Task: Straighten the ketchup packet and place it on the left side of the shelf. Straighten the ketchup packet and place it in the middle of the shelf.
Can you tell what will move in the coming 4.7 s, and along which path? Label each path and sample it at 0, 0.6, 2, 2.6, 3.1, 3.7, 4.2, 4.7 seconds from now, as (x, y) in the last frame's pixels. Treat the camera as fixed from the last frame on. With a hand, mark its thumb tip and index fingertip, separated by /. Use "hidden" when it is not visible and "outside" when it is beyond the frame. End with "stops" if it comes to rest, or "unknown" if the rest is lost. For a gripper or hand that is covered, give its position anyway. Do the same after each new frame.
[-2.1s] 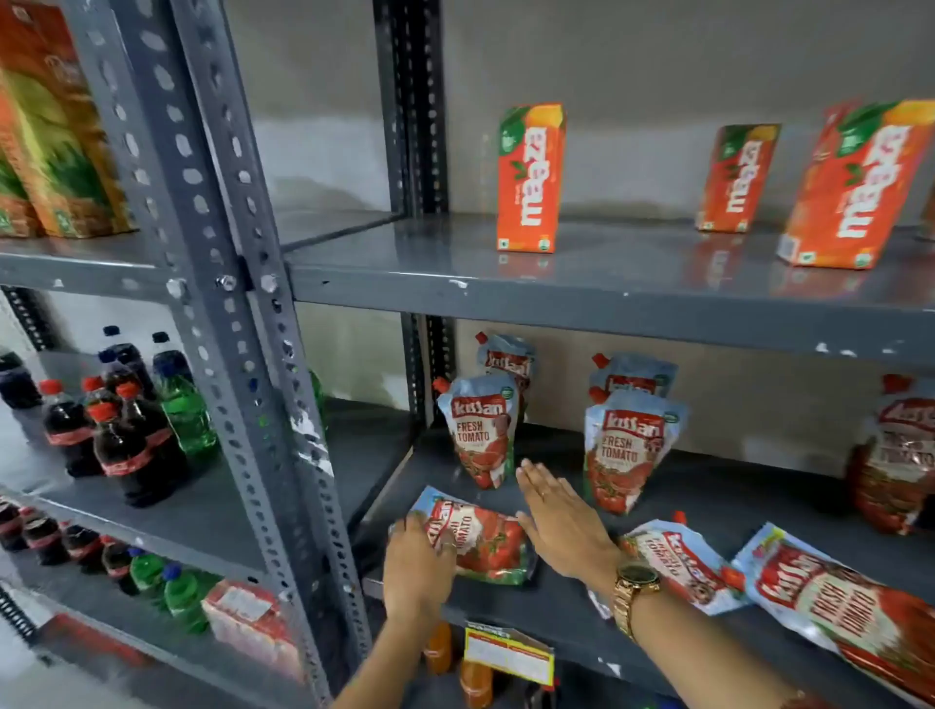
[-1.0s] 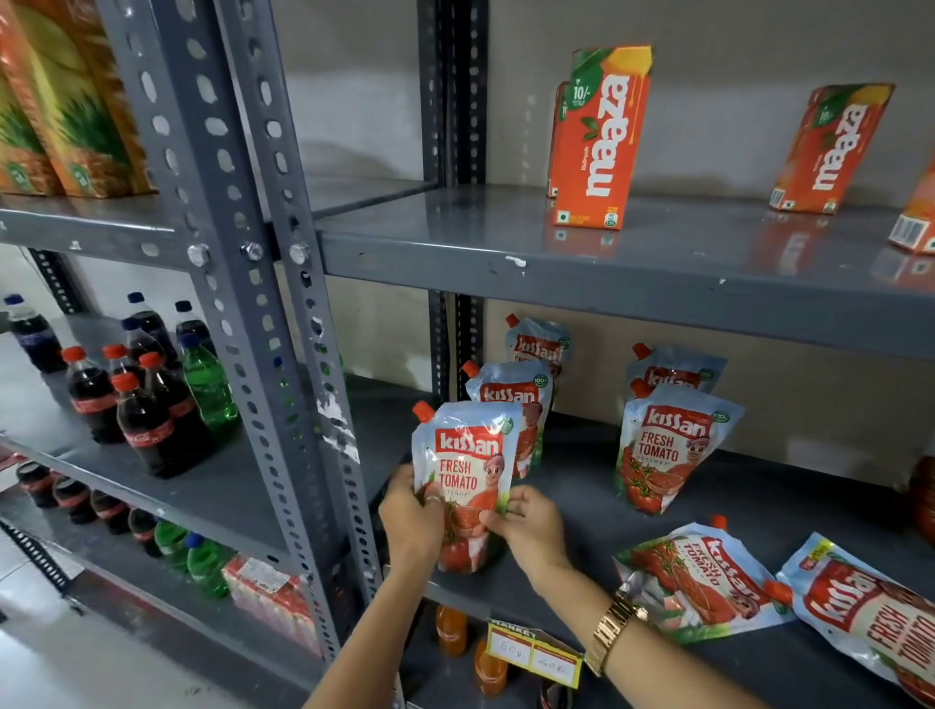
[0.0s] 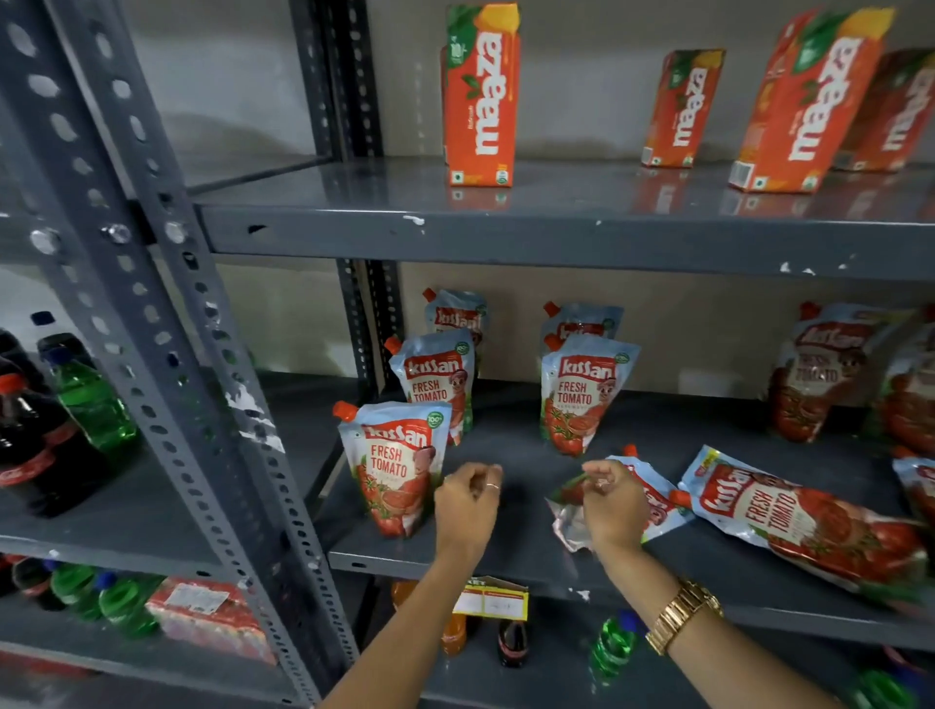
small Kissan ketchup pouch: (640, 500) (633, 520) (635, 483) stops
large Kissan ketchup pouch: (796, 520) (796, 520) (796, 520) (765, 522) (778, 549) (808, 495) (826, 491) (849, 493)
left hand: (500, 470)/(503, 476) (592, 518)/(581, 529) (663, 554)/(648, 559) (800, 574)/(810, 557) (770, 563)/(759, 552) (778, 510)/(786, 489) (772, 495)/(760, 495) (902, 539)/(933, 569)
right hand: (597, 489)/(589, 471) (644, 540)/(647, 531) (781, 501)/(754, 486) (866, 513)/(846, 507) (858, 546)/(853, 573) (887, 516)/(878, 528) (913, 527)/(897, 513) outside

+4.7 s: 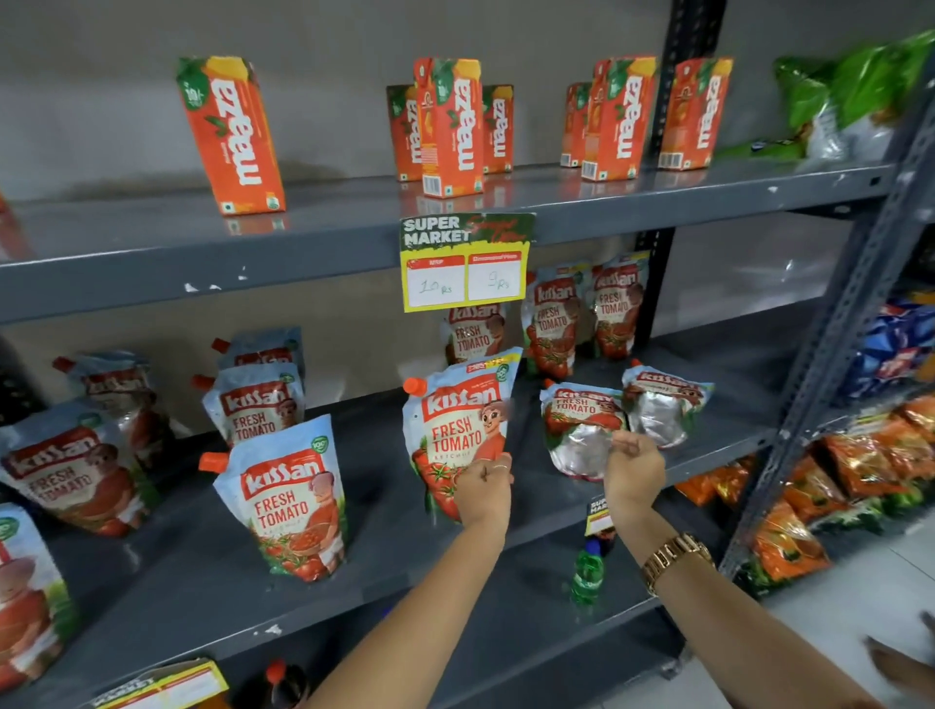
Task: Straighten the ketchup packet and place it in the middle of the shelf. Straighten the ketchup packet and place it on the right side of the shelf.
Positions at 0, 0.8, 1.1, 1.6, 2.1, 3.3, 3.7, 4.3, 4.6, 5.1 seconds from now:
large Kissan ketchup pouch: (583, 428) (590, 426) (593, 447) (588, 449) (586, 399) stops
large Kissan ketchup pouch: (662, 403) (662, 403) (662, 403) (662, 403) (662, 403) (661, 404) (669, 426) (718, 363) (710, 363) (702, 367)
left hand: (503, 459)/(516, 474) (576, 422)/(570, 434) (597, 465)/(590, 465) (554, 446)/(554, 453) (552, 421)/(542, 418) (649, 390)/(626, 407) (670, 412)/(652, 425) (707, 384)/(710, 375) (705, 375)/(697, 375) (686, 387)/(680, 385)
right hand: (619, 450)/(614, 436) (612, 425)/(610, 437) (607, 434)/(612, 452) (607, 428)/(604, 434) (618, 395)/(617, 388) (695, 397)/(692, 410) (683, 399)/(683, 403) (753, 346)/(743, 339) (745, 375)/(713, 394) (733, 389)/(719, 401)

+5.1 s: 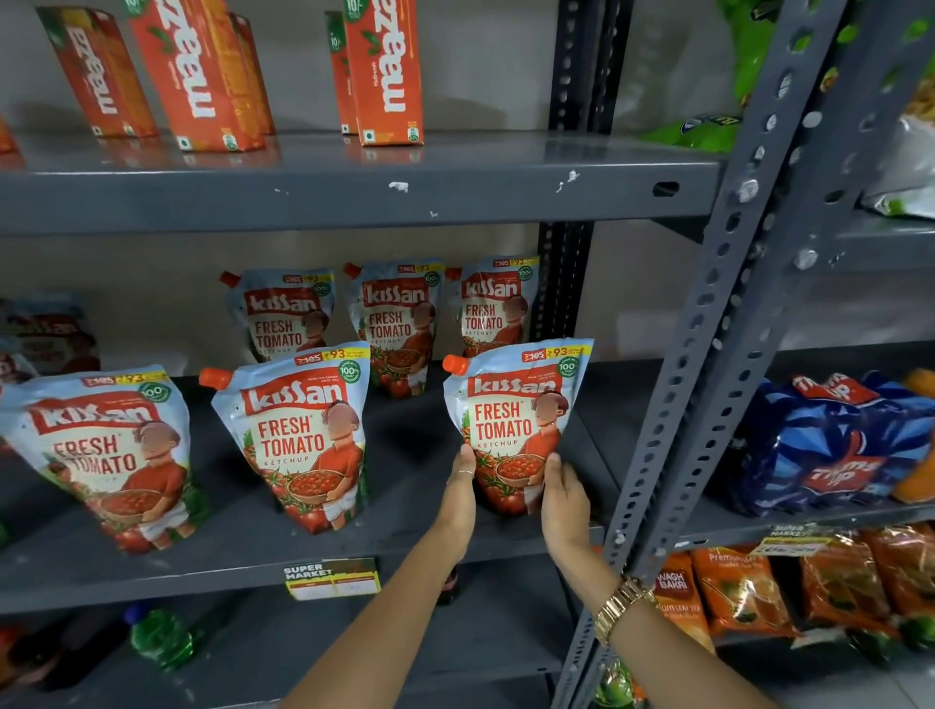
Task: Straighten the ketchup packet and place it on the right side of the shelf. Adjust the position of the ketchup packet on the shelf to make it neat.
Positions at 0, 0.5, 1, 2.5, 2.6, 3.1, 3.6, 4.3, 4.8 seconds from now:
large Kissan ketchup pouch: (105, 460) (105, 460) (105, 460) (132, 458) (152, 456) (196, 461) stops
large Kissan ketchup pouch: (298, 437) (298, 437) (321, 437) (386, 440) stops
left hand: (467, 447)/(483, 440) (279, 477)/(278, 472) (297, 484)/(299, 469) (110, 508)/(124, 486) (129, 508)/(142, 483) (111, 518)/(120, 492) outside outside outside
right hand: (552, 460)/(541, 470) (409, 474)/(408, 462) (353, 477)/(364, 477) (185, 501)/(212, 490) (207, 500)/(231, 488) (216, 499)/(228, 495) (49, 551)/(88, 523) outside outside

